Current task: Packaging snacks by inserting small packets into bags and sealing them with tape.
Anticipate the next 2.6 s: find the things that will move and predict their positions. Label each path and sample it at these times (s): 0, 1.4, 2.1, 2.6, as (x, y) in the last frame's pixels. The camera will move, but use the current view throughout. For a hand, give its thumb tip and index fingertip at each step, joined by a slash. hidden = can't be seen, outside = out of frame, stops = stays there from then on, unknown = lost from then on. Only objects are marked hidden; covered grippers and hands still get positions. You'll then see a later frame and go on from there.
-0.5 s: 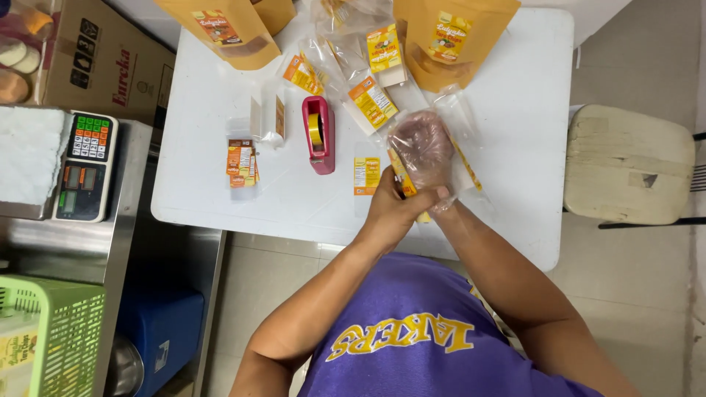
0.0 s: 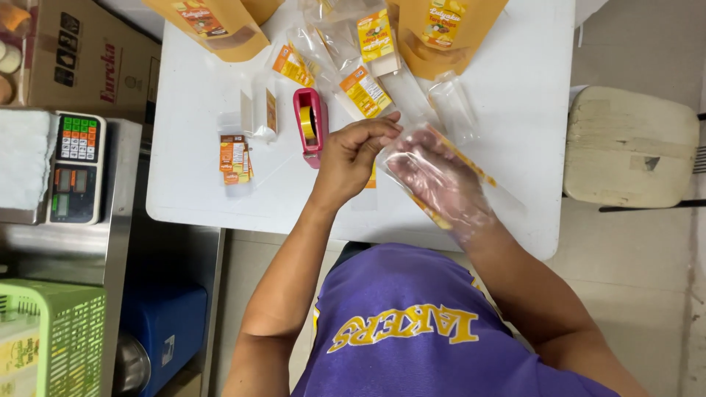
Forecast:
left hand: (392, 137)/(400, 135) (406, 138)/(415, 135) (309, 146)/(310, 142) (313, 151)/(314, 151)
right hand: (421, 150)/(415, 140) (404, 171)/(409, 158) (389, 177)/(387, 165) (397, 174)/(394, 165)

